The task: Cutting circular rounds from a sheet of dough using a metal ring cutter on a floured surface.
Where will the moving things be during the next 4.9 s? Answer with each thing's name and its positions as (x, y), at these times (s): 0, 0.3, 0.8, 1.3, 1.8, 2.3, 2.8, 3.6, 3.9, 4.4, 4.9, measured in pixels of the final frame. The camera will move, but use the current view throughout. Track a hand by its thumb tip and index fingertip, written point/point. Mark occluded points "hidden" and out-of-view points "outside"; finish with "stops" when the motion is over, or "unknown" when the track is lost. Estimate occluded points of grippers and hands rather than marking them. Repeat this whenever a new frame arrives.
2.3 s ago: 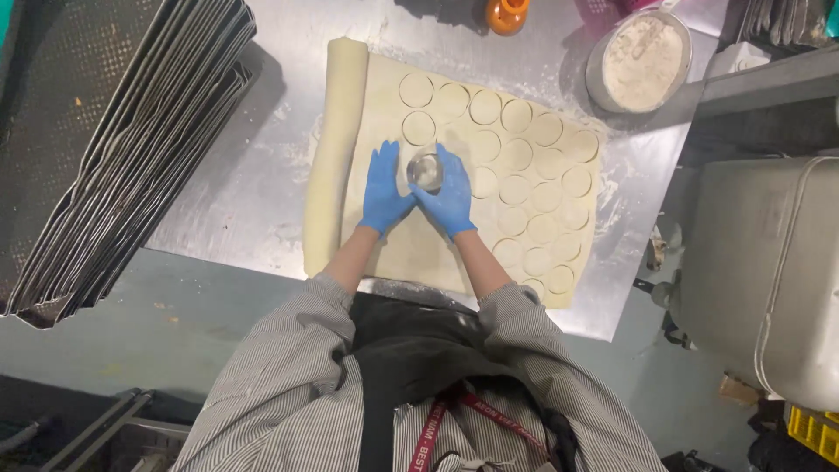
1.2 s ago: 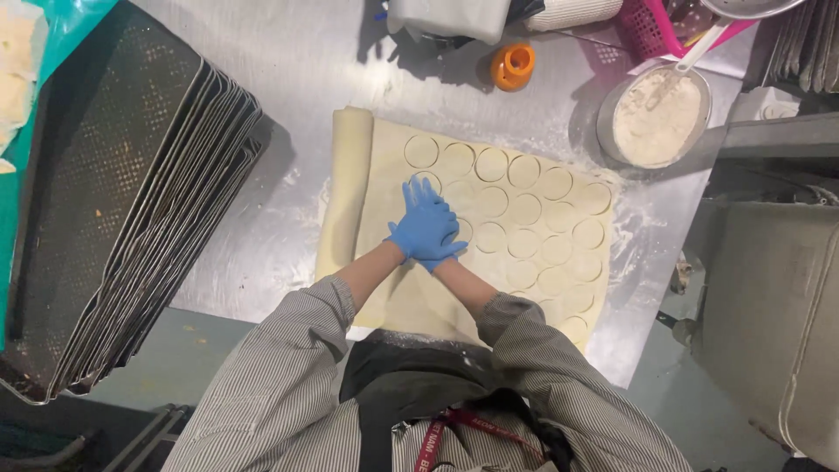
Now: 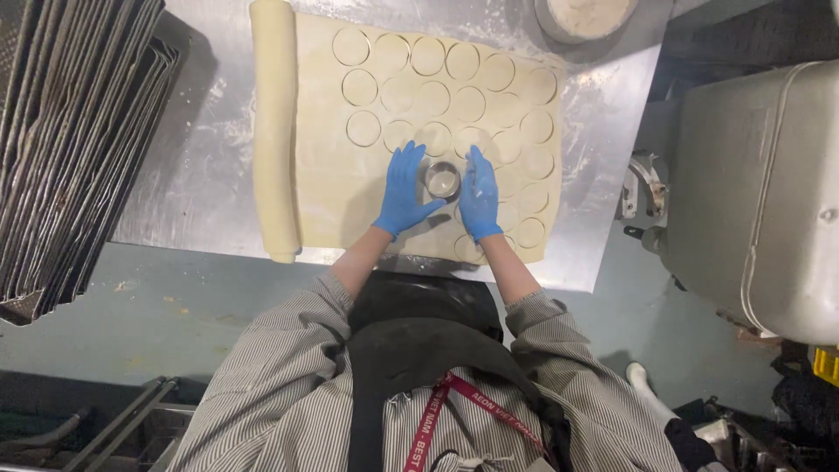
metal ring cutter: (443, 180) (438, 180) (429, 181) (419, 181) (409, 177) hidden hidden (373, 171) (388, 177) (413, 186) (438, 195)
left hand: (450, 198)/(428, 149) (483, 192)/(475, 173) (480, 196)/(461, 189) (416, 195)/(392, 151) (421, 190)/(397, 137) (454, 191)/(436, 179) (436, 188)/(431, 172) (370, 170)/(345, 124) (408, 171)/(397, 163) (403, 177)/(393, 168) (413, 203)/(408, 169)
right hand: (459, 175)/(467, 146) (408, 173)/(432, 136) (413, 177)/(432, 135) (415, 186)/(455, 160) (420, 172)/(433, 142) (378, 162)/(398, 120) (406, 181)/(421, 157) (393, 160)/(397, 133) (336, 149)/(354, 109) (334, 154)/(356, 110) (422, 194)/(463, 183)

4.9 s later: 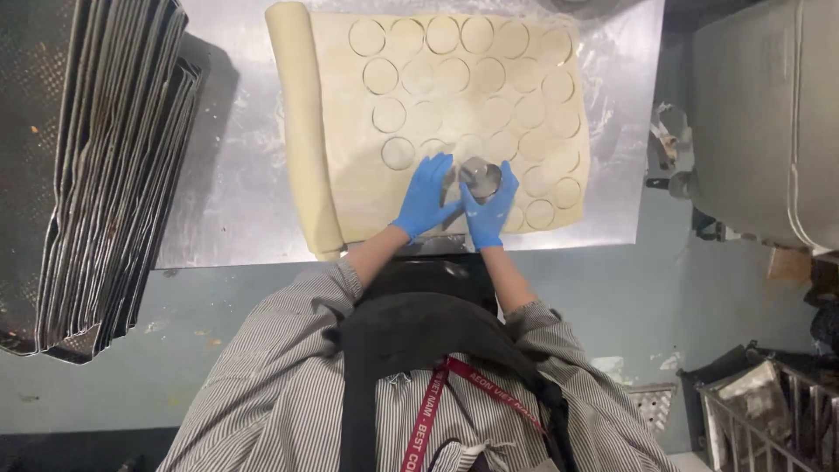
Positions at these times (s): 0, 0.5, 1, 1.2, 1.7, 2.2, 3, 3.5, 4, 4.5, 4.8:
metal ring cutter: (480, 178) (479, 190) hidden hidden hidden (451, 179) hidden hidden (438, 157) (419, 157) (437, 161)
left hand: (455, 191)/(446, 157) (475, 206)/(467, 166) (522, 202)/(501, 191) (522, 195)/(501, 180) (519, 185)/(509, 176) (446, 200)/(440, 161) (486, 183)/(466, 169) (498, 180)/(475, 167) (433, 174)/(402, 130) (430, 172)/(395, 122) (457, 160)/(438, 156)
right hand: (462, 181)/(502, 163) (491, 203)/(509, 173) (450, 166)/(475, 131) (456, 144)/(481, 105) (467, 167)/(487, 134) (442, 201)/(471, 161) (413, 168)/(432, 126) (422, 186)/(438, 154) (435, 162)/(465, 128) (430, 149)/(433, 119) (381, 156)/(384, 111)

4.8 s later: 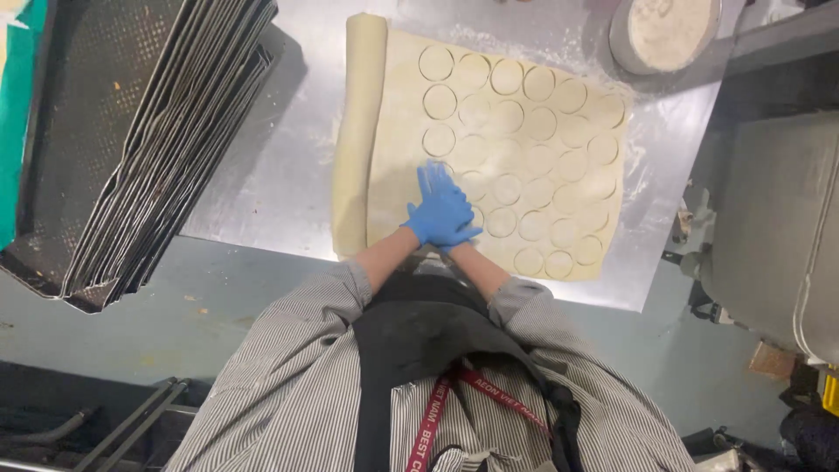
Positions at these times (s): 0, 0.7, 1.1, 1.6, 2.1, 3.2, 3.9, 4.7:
metal ring cutter: (458, 229) (497, 247) (520, 258) (512, 269) hidden (460, 263) (446, 257) hidden
left hand: (478, 234)/(460, 221) (479, 240)/(462, 230) (491, 263)/(498, 232) (503, 282)/(511, 249) (551, 280)/(528, 259) (456, 273)/(441, 234) (461, 273)/(448, 235) (458, 262)/(461, 245)
right hand: (405, 208)/(417, 168) (412, 212)/(426, 175) (495, 251)/(542, 240) (520, 285)/(542, 256) (476, 248)/(506, 216) (453, 274)/(485, 244) (452, 250)/(454, 228) (436, 254)/(448, 227)

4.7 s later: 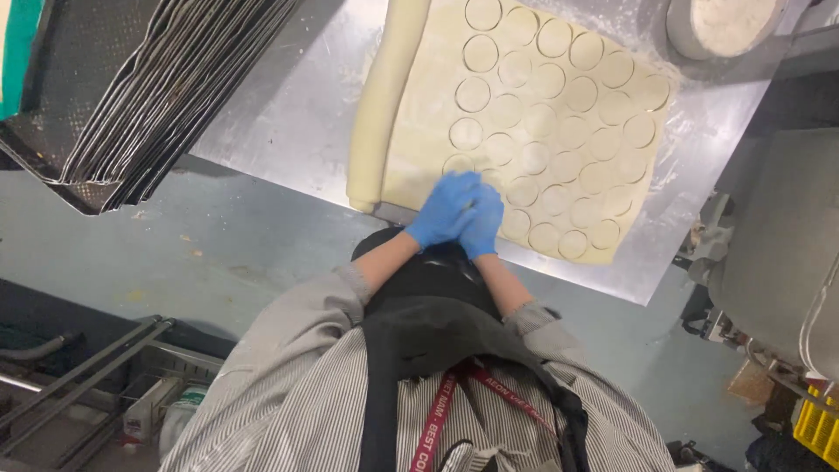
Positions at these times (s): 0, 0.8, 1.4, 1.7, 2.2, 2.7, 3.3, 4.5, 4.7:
metal ring cutter: hidden (424, 201) (427, 191) (429, 185) (432, 175) (422, 172) hidden hidden hidden
left hand: (470, 218)/(476, 200) (415, 217)/(416, 177) (456, 224)/(454, 203) (460, 217)/(443, 206) (410, 170)/(415, 138) (422, 186)/(423, 131) (463, 185)/(441, 177) (469, 129)/(469, 104) (475, 158)/(455, 150)
right hand: (446, 213)/(463, 186) (424, 219)/(444, 179) (399, 193)/(400, 162) (395, 193)/(401, 154) (426, 183)/(458, 145) (438, 164)/(438, 133) (387, 165)/(400, 122) (411, 163)/(420, 134) (403, 132)/(415, 103)

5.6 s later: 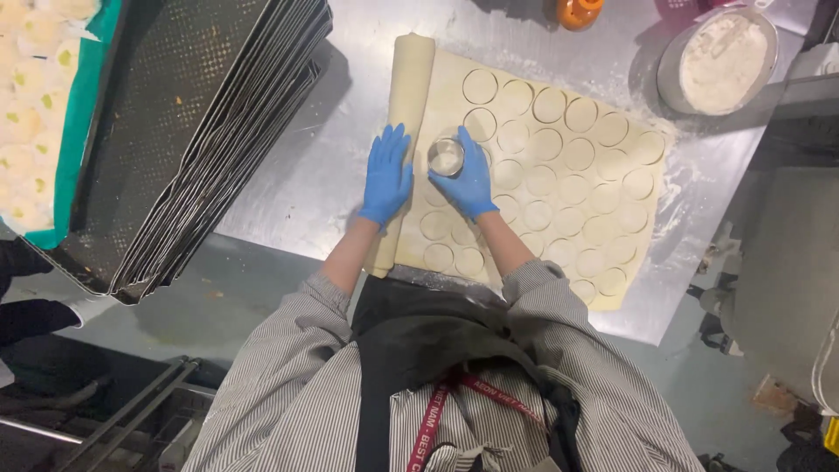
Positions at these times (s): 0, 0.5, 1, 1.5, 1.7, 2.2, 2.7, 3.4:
metal ring cutter: (446, 156) (447, 138) (448, 119) (449, 99) (451, 100) (494, 96) (539, 92) (680, 95)
left hand: (407, 163)/(404, 131) (482, 158)/(475, 143) (467, 154)/(458, 149) (413, 112)/(407, 80) (423, 87)/(418, 53) (496, 126)/(478, 122) (446, 158)/(449, 140) (482, 177)/(506, 187)
right hand: (429, 170)/(463, 123) (416, 154)/(425, 122) (419, 157)/(440, 131) (429, 124)/(467, 77) (443, 122)/(472, 74) (435, 102)/(442, 68) (518, 95)/(556, 80) (539, 215)/(566, 187)

